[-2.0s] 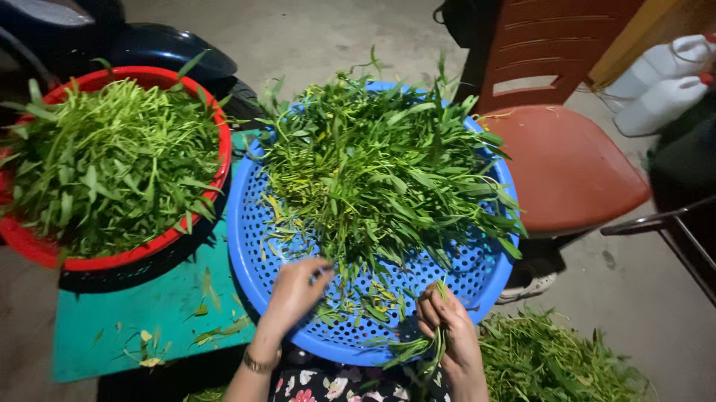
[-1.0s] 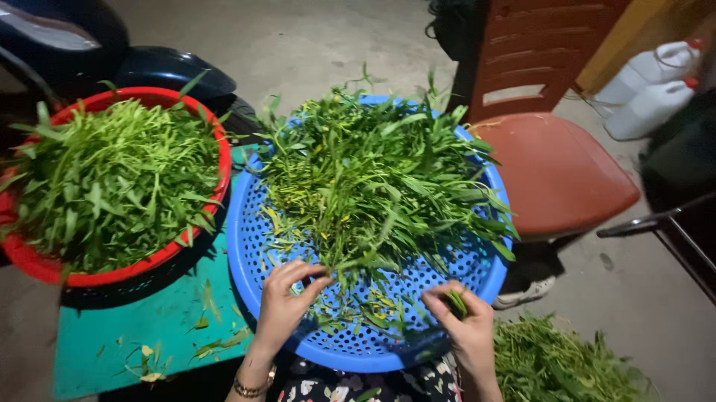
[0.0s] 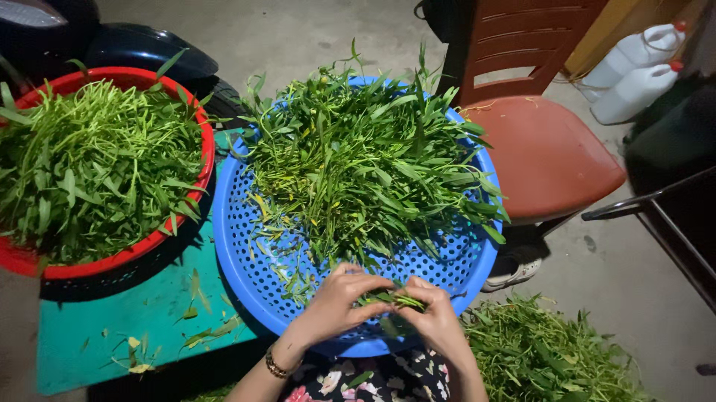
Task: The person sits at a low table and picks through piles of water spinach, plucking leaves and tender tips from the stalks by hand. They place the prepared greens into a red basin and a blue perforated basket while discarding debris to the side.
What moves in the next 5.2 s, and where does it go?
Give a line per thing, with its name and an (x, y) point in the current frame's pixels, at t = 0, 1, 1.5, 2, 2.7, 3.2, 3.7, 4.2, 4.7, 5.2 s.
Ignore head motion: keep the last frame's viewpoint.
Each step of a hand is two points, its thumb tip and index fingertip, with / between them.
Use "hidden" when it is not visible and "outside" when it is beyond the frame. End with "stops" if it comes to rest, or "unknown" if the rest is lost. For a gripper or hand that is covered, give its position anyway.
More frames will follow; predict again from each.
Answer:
bunch of water spinach tips: (403, 301) (454, 314) (391, 307) (454, 315) (436, 309) (428, 314) (424, 311) (447, 284) (420, 279) (436, 276)
water spinach stalk: hidden hidden hidden hidden hidden (281, 189) (336, 228) (363, 249) (366, 263) (382, 285)
left hand: (387, 311)/(387, 285) (354, 300)/(353, 294) (359, 311)/(359, 305) (327, 301)/(327, 292) (317, 210)/(299, 192) (264, 200)/(261, 196) (343, 248)/(337, 223) (338, 264)/(339, 256) (337, 279)/(343, 271) (343, 300)/(345, 292)
right hand: (394, 308)/(392, 301) (424, 312)/(430, 286) (384, 310)/(380, 295) (463, 267)/(452, 266) (446, 269)/(440, 281) (435, 269)/(424, 273) (414, 287)/(413, 282) (426, 270)/(425, 260) (400, 280)/(385, 250) (428, 270)/(423, 262)

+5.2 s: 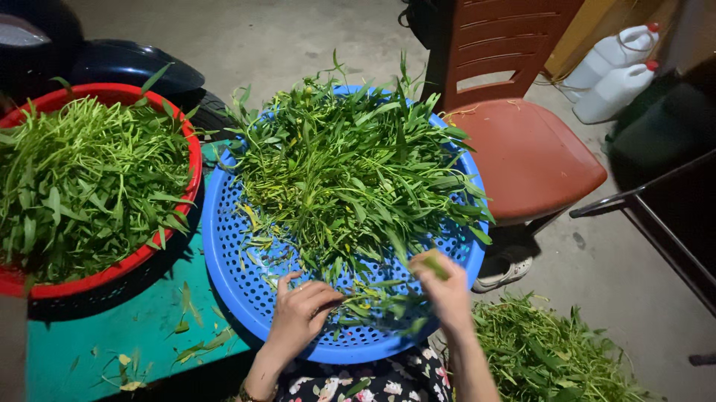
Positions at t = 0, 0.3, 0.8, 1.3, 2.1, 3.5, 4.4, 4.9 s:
bunch of water spinach tips: (427, 279) (457, 313) (428, 326) (419, 309) (458, 317) (431, 308) (455, 304) (405, 286)
water spinach stalk: (375, 290) (414, 294) (395, 300) (382, 298) hidden hidden hidden hidden
water spinach stalk: hidden hidden hidden hidden (300, 227) (351, 270) (351, 286) (348, 282)
left hand: (336, 307)/(338, 298) (334, 303)/(336, 291) (398, 308)/(392, 292) (383, 298)/(381, 297) (303, 230)/(293, 222) (322, 288)/(326, 278) (326, 294)/(324, 285) (326, 296)/(325, 290)
right hand: (419, 273)/(414, 265) (457, 268)/(449, 269) (420, 281)/(413, 280) (406, 286)/(406, 285) (471, 271)/(458, 276) (405, 293)/(406, 291) (454, 275)/(450, 272) (369, 294)/(363, 271)

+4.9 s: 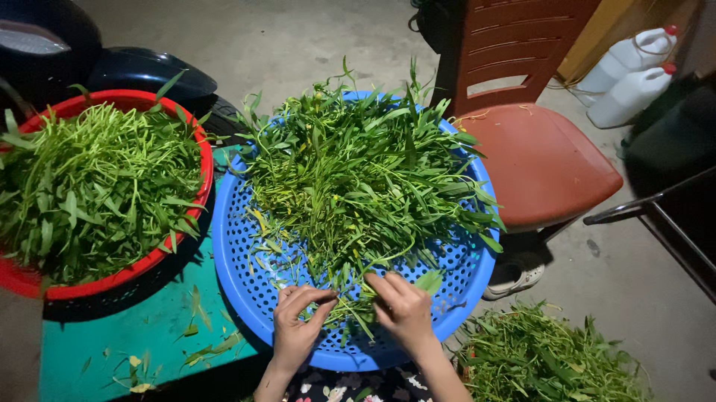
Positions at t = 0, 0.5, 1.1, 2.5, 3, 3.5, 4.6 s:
bunch of water spinach tips: (414, 293) (454, 289) (427, 283) (416, 318) (409, 316) (429, 329) (358, 293)
water spinach stalk: (356, 288) (356, 298) (361, 304) (384, 292) (377, 298) hidden hidden
left hand: (334, 301)/(333, 295) (326, 302)/(325, 296) (330, 309)/(329, 302) (381, 288)/(381, 284) (384, 300)/(381, 285) (343, 291)/(344, 284) (361, 289)/(358, 254)
right hand: (377, 301)/(371, 277) (440, 271)/(440, 264) (415, 266)/(414, 256) (394, 300)/(393, 291) (389, 295)/(394, 302) (425, 290)/(417, 294) (404, 263)/(379, 250)

